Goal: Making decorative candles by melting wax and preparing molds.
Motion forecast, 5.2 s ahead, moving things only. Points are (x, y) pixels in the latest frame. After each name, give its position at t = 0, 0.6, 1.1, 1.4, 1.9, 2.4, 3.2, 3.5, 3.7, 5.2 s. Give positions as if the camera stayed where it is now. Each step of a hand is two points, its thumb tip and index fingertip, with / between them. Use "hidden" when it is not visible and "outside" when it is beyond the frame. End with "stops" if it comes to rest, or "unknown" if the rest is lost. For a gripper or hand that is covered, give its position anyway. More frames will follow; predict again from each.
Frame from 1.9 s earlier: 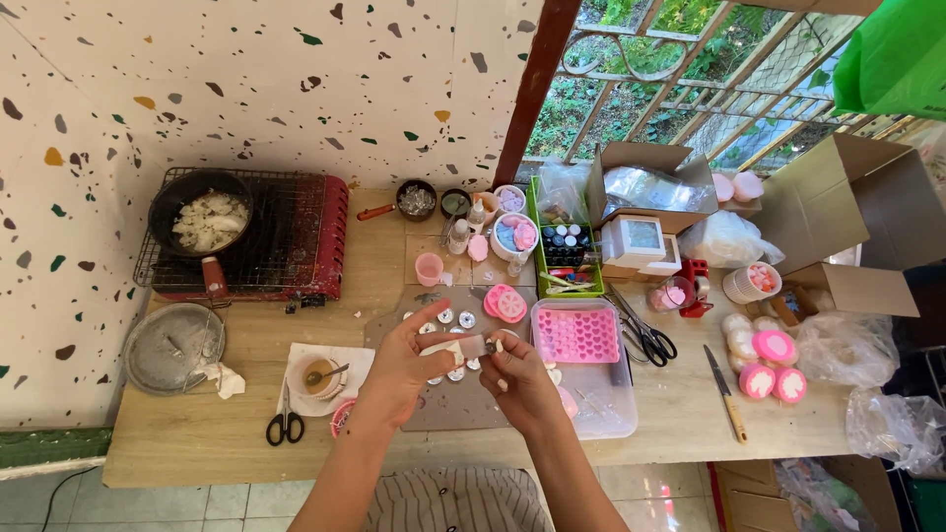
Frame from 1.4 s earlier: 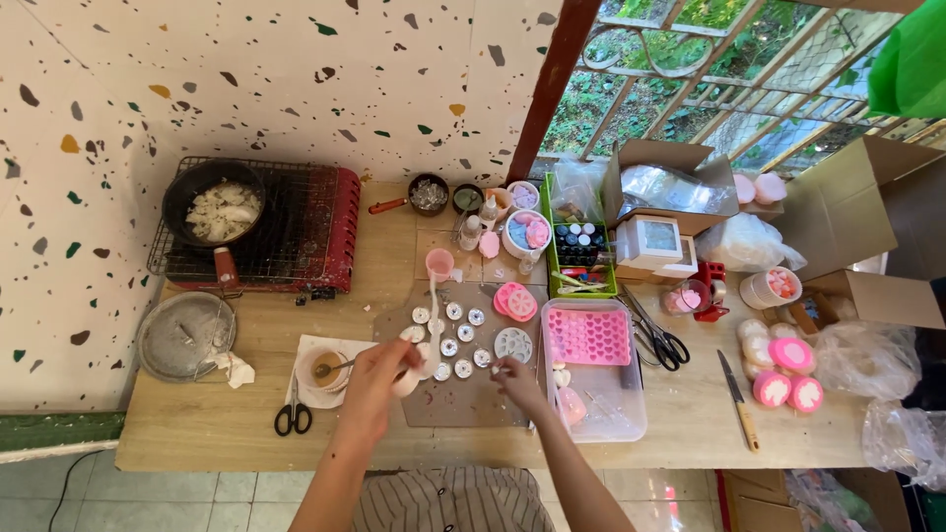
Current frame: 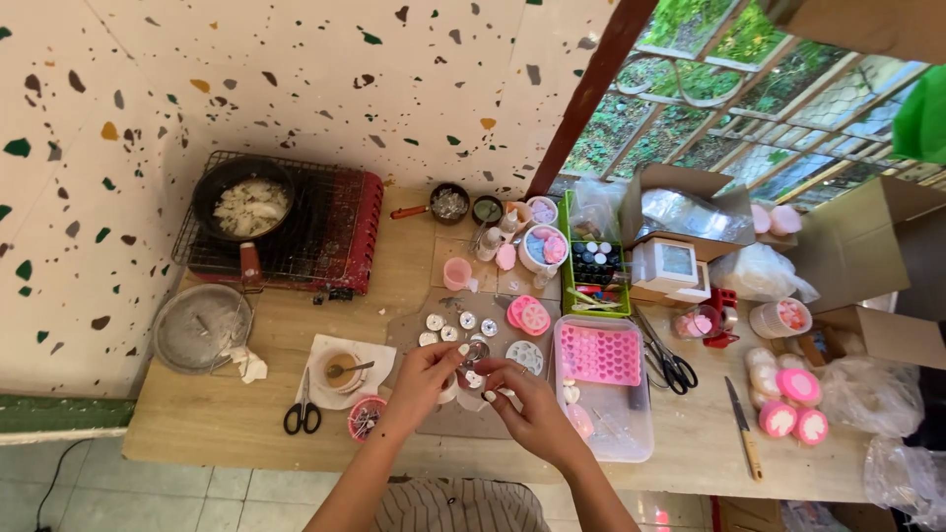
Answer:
white roll of adhesive dot tape: (446, 389) (460, 395) (427, 408) (247, 386) (269, 369) (332, 355) (334, 362) (335, 340) (397, 319) (507, 364)
small metal tealight cup: (476, 352) (489, 355) (464, 360) (452, 395) stops
short wick with metal base: hidden hidden hidden hidden hidden hidden hidden (401, 384) (405, 385) (544, 361)
left hand: (459, 353)/(472, 349) (474, 353)/(483, 348) (431, 368)/(438, 364) (234, 404)/(226, 354) (247, 372)/(262, 339) (317, 351)/(332, 324) (317, 359)/(330, 336) (336, 341)/(330, 328) (381, 316)/(382, 299) (517, 390)/(515, 311)
right hand: (488, 396)/(493, 391) (493, 365)/(492, 353) (467, 362)/(467, 357) (450, 399)/(453, 400) (402, 421)/(402, 418) (393, 429)/(398, 416) (389, 423)/(387, 419) (399, 383)/(398, 383) (408, 383)/(407, 382) (548, 370)/(553, 358)

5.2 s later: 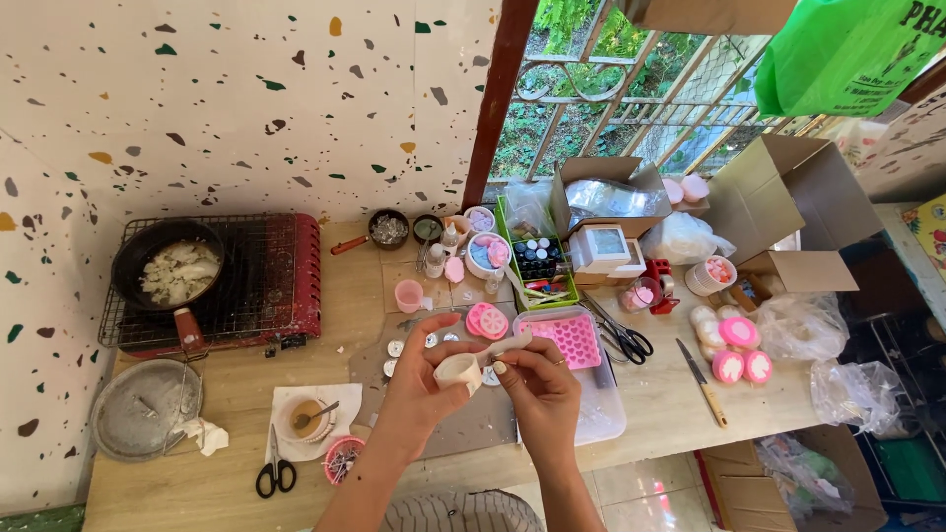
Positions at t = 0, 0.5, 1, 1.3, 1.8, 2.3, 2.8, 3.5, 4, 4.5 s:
white roll of adhesive dot tape: (457, 371) (465, 370) (456, 375) (451, 384) (432, 379) (313, 363) (296, 485) (418, 406) (423, 412) (392, 400)
small metal tealight cup: (400, 404) (400, 404) (400, 404) (400, 404) (400, 404) (400, 404) (405, 408) (441, 360) (448, 369) (434, 355)
short wick with metal base: (494, 361) (492, 357) (489, 355) (484, 357) (475, 358) (465, 348) (454, 353) (436, 362) (446, 369) hidden
left hand: (469, 393)/(456, 319) (477, 391)/(465, 323) (468, 395)/(440, 315) (455, 407)/(441, 319) (439, 395)/(428, 320) (327, 366)/(328, 346) (322, 442)/(335, 439) (430, 364)/(438, 357) (437, 370)/(449, 362) (404, 360)/(410, 348)
right hand: (499, 369)/(501, 356) (499, 360)/(504, 353) (490, 358)/(495, 354) (484, 362)/(487, 362) (479, 361)/(477, 361) (468, 353)/(467, 345) (410, 394)/(408, 389) (460, 377)/(453, 368) (459, 374)/(457, 363) (440, 360)/(435, 351)

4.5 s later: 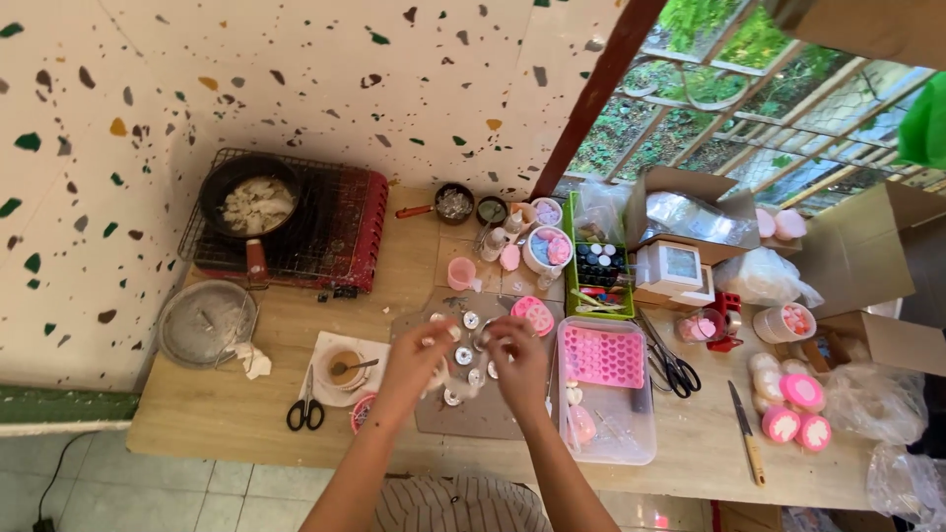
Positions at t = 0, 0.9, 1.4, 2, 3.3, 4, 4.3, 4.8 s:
white roll of adhesive dot tape: (433, 374) (314, 349) (342, 362) (344, 364) (356, 362) (331, 343) (424, 316) (493, 324)
small metal tealight cup: (485, 340) (447, 365) (430, 376) stops
short wick with metal base: hidden hidden hidden hidden hidden (397, 399) (441, 396) (523, 355)
left hand: (452, 337)/(459, 327) (292, 355)/(300, 325) (322, 363)/(332, 337) (322, 365)/(335, 340) (338, 365)/(349, 342) (320, 349)/(315, 333) (409, 318)/(409, 294) (479, 316)/(496, 290)
right hand: (486, 345)/(483, 336) (430, 368)/(431, 359) (384, 423)/(379, 411) (387, 423)/(383, 411) (379, 421)/(379, 401) (402, 398)/(395, 391) (446, 396)/(445, 388) (525, 361)/(524, 355)

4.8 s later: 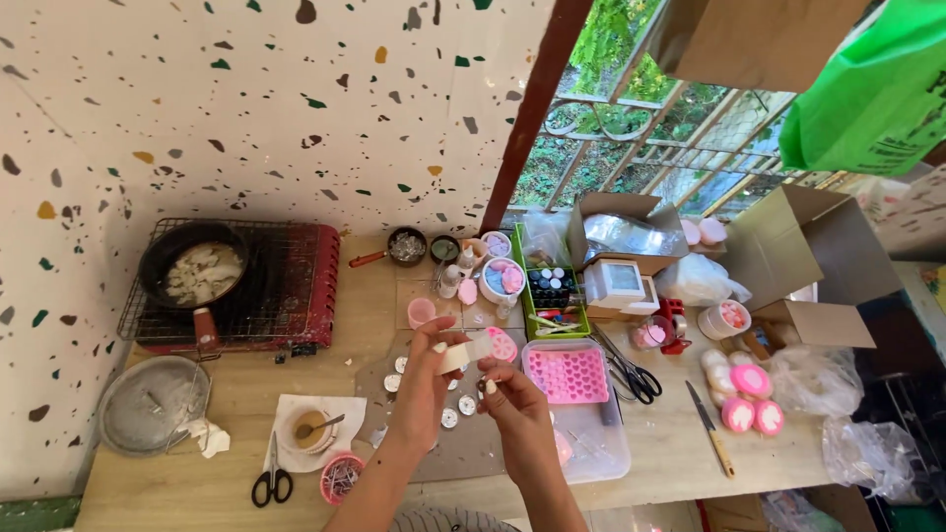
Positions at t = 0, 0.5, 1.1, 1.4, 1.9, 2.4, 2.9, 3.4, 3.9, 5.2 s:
white roll of adhesive dot tape: (452, 356) (455, 377) (449, 383) (452, 386) (456, 393) (433, 393) (429, 392) (414, 393) (352, 389) (364, 456)
small metal tealight cup: (393, 383) (393, 383) (393, 383) (393, 383) (393, 383) (393, 383) (393, 383) (393, 383) (393, 383) (377, 366)
short wick with metal base: (486, 383) (508, 366) (490, 376) (487, 373) (482, 374) (473, 370) (458, 377) (457, 380) (460, 375) hidden
left hand: (437, 349)/(452, 323) (461, 382)/(458, 330) (463, 395)/(454, 340) (467, 396)/(458, 344) (474, 408)/(458, 342) (451, 407)/(436, 337) (448, 405)/(429, 340) (429, 401)/(416, 342) (372, 391)/(359, 358) (355, 419)/(361, 409)
right hand: (488, 388)/(487, 382) (514, 372)/(509, 364) (492, 383)/(497, 372) (491, 379)/(496, 371) (488, 380)/(494, 370) (477, 372)/(472, 377) (459, 377)/(464, 372) (465, 379)/(457, 383) (469, 379)/(460, 379) (393, 397)/(394, 397)

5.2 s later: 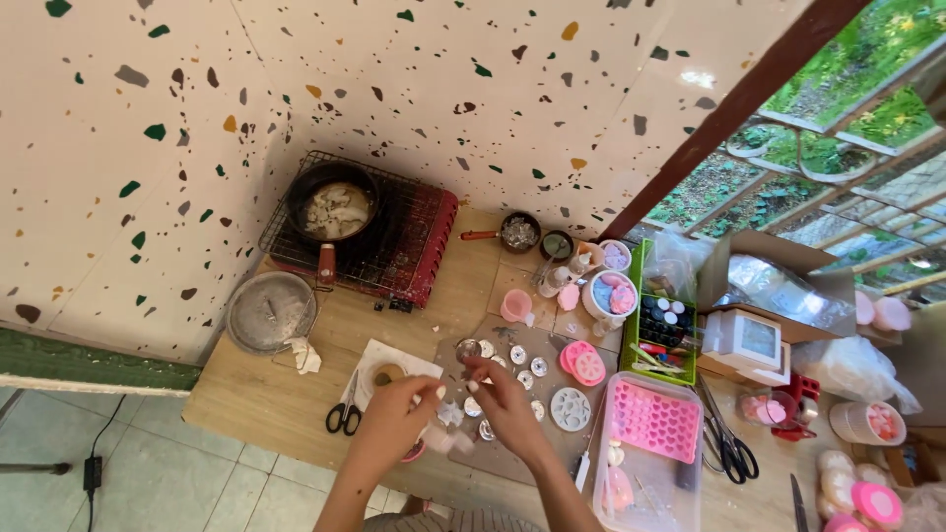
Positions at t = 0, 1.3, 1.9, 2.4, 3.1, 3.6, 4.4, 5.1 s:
white roll of adhesive dot tape: (436, 436) (484, 422) (473, 424) (415, 402) (362, 394) (409, 415) (429, 397) (425, 358)
small metal tealight cup: (469, 352) (512, 394) (513, 396) (528, 379) (510, 398) (497, 412) stops
left hand: (436, 398)/(443, 388) (499, 382)/(510, 386) (496, 404)/(508, 372) (414, 365)/(431, 363) (351, 405)/(361, 367) (396, 415)/(408, 386) (420, 397)/(427, 375) (423, 361)/(417, 341)
right hand: (473, 385)/(474, 384) (512, 398)/(515, 388) (510, 414)/(520, 370) (533, 379)/(536, 371) (486, 405)/(486, 396) (432, 428)/(436, 397) (422, 429)/(424, 414) (450, 444)/(447, 438)

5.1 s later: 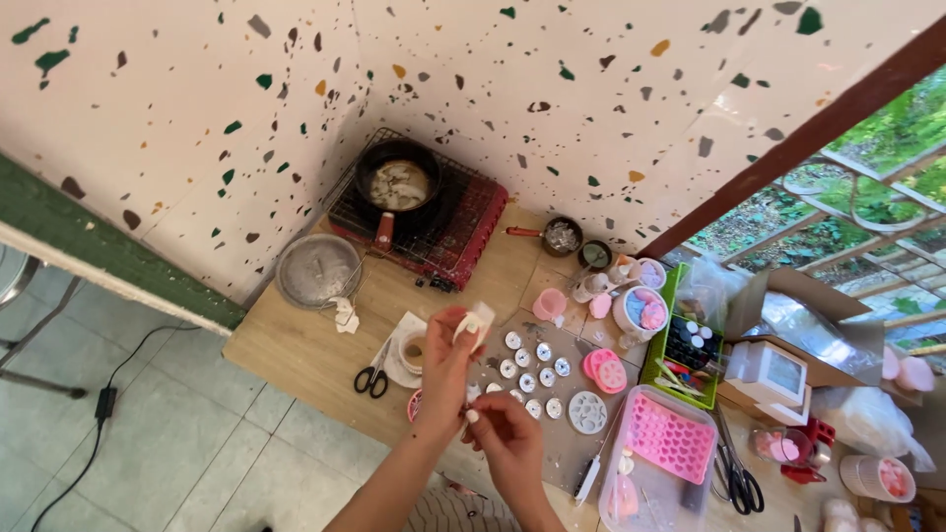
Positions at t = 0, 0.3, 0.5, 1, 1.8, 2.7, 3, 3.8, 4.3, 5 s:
white roll of adhesive dot tape: (470, 328) (513, 343) (534, 364) (544, 388) (544, 389) (531, 393) (524, 392) (478, 358) (429, 392) (495, 417)
small metal tealight cup: (495, 395) (495, 395) (495, 395) (495, 395) (495, 395) (495, 395) (495, 395) (495, 395) (482, 397) (548, 377)
short wick with metal base: (470, 415) (497, 427) (556, 411) (591, 396) (574, 388) (560, 395) (560, 394) (584, 380) (563, 382) (531, 386)
left hand: (469, 330)/(464, 312) (507, 344)/(506, 323) (522, 367)/(532, 329) (546, 404)/(553, 336) (555, 411)/(556, 342) (542, 411)/(548, 337) (540, 414)/(547, 334) (495, 366)/(503, 330) (436, 349)/(453, 361) (525, 386)/(523, 374)
right hand: (477, 414)/(475, 408) (506, 423)/(508, 417) (554, 412)/(554, 407) (594, 404)/(591, 397) (576, 400)/(583, 391) (564, 397)/(567, 394) (562, 394)/(560, 396) (585, 387)/(581, 383) (477, 413)/(475, 403) (546, 423)/(546, 418)

